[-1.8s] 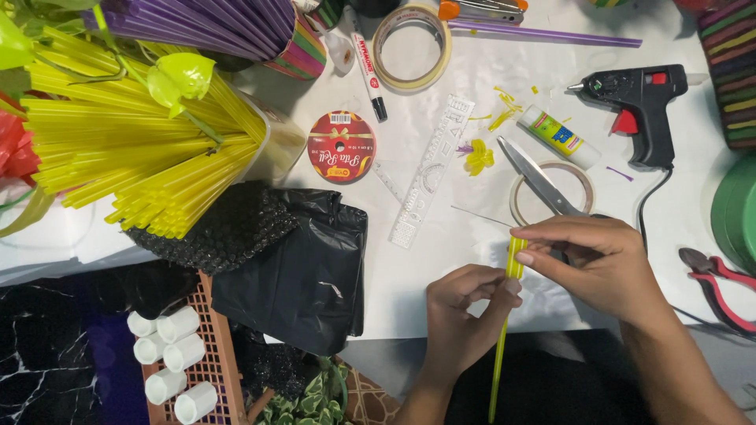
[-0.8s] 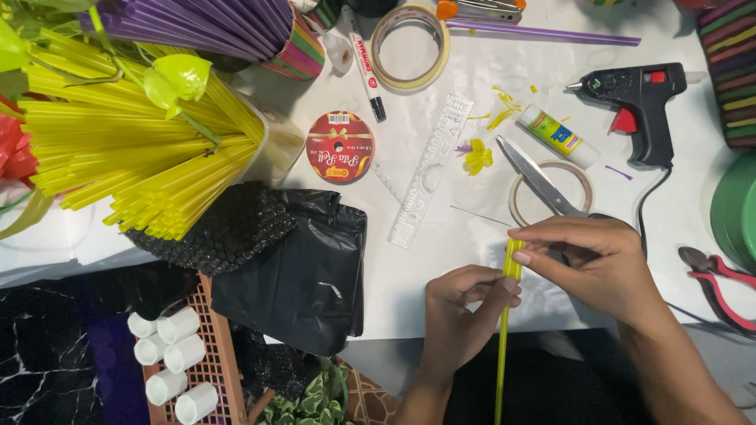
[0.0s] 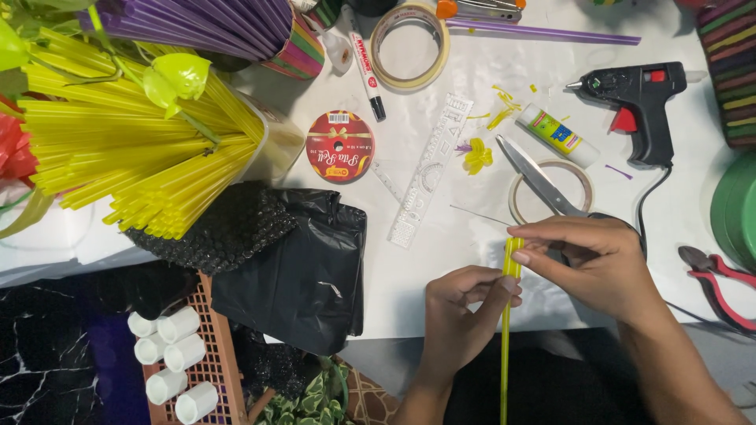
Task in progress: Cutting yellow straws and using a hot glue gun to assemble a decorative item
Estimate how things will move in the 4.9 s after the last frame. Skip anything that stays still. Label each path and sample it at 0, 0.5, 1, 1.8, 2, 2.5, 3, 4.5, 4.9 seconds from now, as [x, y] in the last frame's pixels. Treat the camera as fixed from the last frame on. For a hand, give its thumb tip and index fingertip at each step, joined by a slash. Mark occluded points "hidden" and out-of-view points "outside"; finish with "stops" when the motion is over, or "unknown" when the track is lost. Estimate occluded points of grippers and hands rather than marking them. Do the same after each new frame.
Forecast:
long yellow straw: [506, 333] [506, 332] [503, 322] [501, 322] [498, 321] [494, 327] [491, 327] [485, 324] [482, 325]
left hand: [512, 279]/[519, 287] [510, 278]/[519, 286] [509, 279]/[516, 281] [511, 280]/[509, 272] [509, 278]/[508, 276] stops

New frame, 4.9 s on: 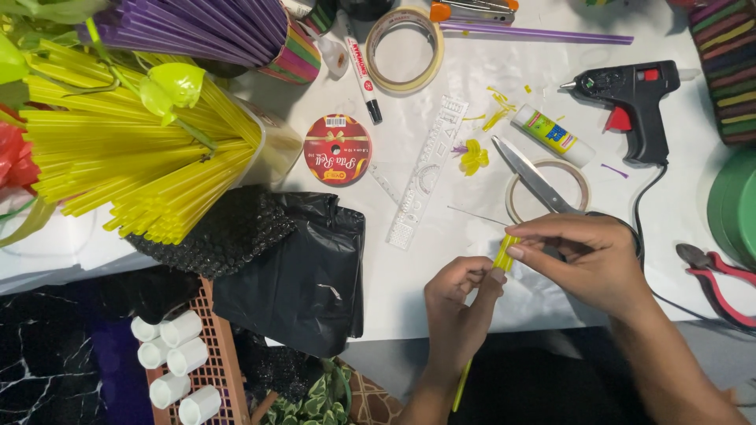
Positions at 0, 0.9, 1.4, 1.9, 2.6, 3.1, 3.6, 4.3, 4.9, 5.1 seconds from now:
long yellow straw: [480, 326] [442, 250] [440, 258] [452, 251] [453, 261] [444, 262] [435, 264] [403, 276] [423, 289] [437, 304]
short yellow straw piece: [508, 254] [475, 208] stops
black-handled scissors: [556, 207] [559, 209] [578, 218] [607, 291] [544, 293] [532, 293] [522, 291] [505, 288] [558, 215] [559, 208]
left hand: [499, 273]/[499, 277] [470, 223]/[473, 226] [475, 229]/[480, 231] [489, 229]/[489, 235] [501, 238]/[507, 246] [497, 241]/[498, 249] [480, 243]/[489, 248] [468, 243]/[472, 246] [450, 239]/[447, 233] [459, 243]/[458, 238]
right hand: [512, 251]/[512, 232] [593, 255]/[619, 226] [605, 281]/[619, 261] [568, 359]/[582, 351] [548, 351]/[558, 343] [534, 334]/[547, 342] [525, 331]/[539, 341] [512, 329]/[534, 340] [568, 263]/[603, 235] [571, 250]/[605, 222]

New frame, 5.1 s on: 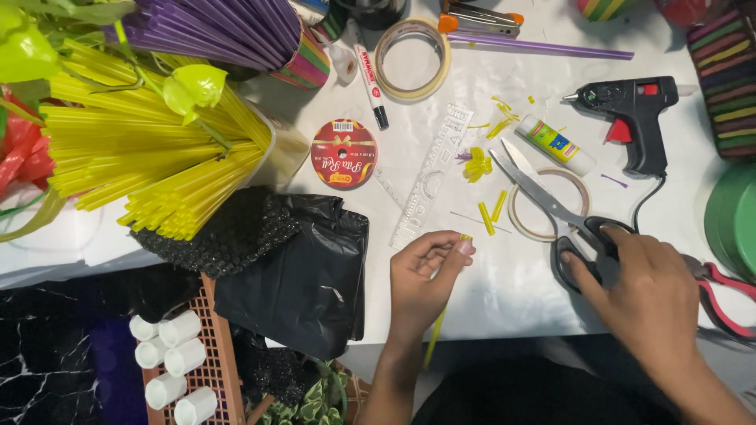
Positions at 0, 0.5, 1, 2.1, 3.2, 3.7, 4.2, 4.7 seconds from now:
long yellow straw: [443, 306] [467, 294] [485, 292] [492, 298] [496, 268] [499, 257] [498, 287] [497, 287]
short yellow straw piece: [487, 218] [487, 218] [495, 223] [506, 243] [505, 239] [507, 243] [505, 237] [506, 236]
left hand: [466, 246]/[464, 241] [466, 239]/[466, 232] [479, 236]/[473, 225] [506, 257]/[492, 249] [491, 255]/[496, 232] [494, 263]/[498, 236] [498, 250]/[496, 229] [501, 252]/[499, 227]
right hand: [574, 256]/[609, 229] [493, 224]/[500, 217] [495, 235]/[502, 223] [509, 253]/[510, 248] [504, 246]/[505, 246] [505, 252]/[507, 249] [507, 240]/[506, 238] [508, 237]/[503, 237]

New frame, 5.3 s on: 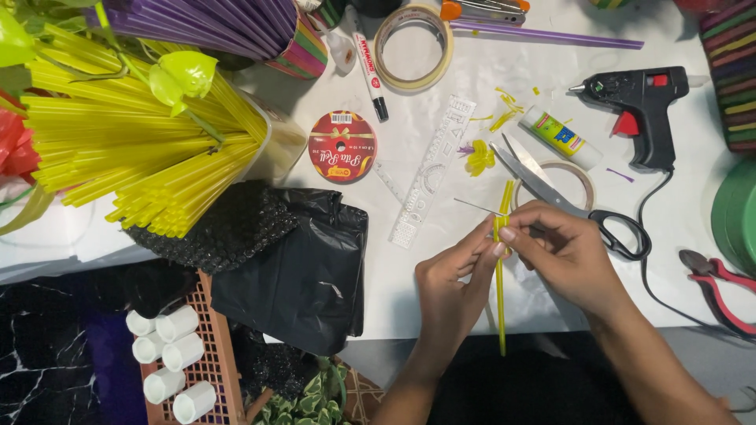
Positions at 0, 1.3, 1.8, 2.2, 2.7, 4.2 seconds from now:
left hand: [500, 248]/[492, 216] [508, 260]/[507, 249] [507, 258]/[507, 253] [506, 258]/[504, 252] [503, 252]/[510, 252] [502, 256]/[511, 248]

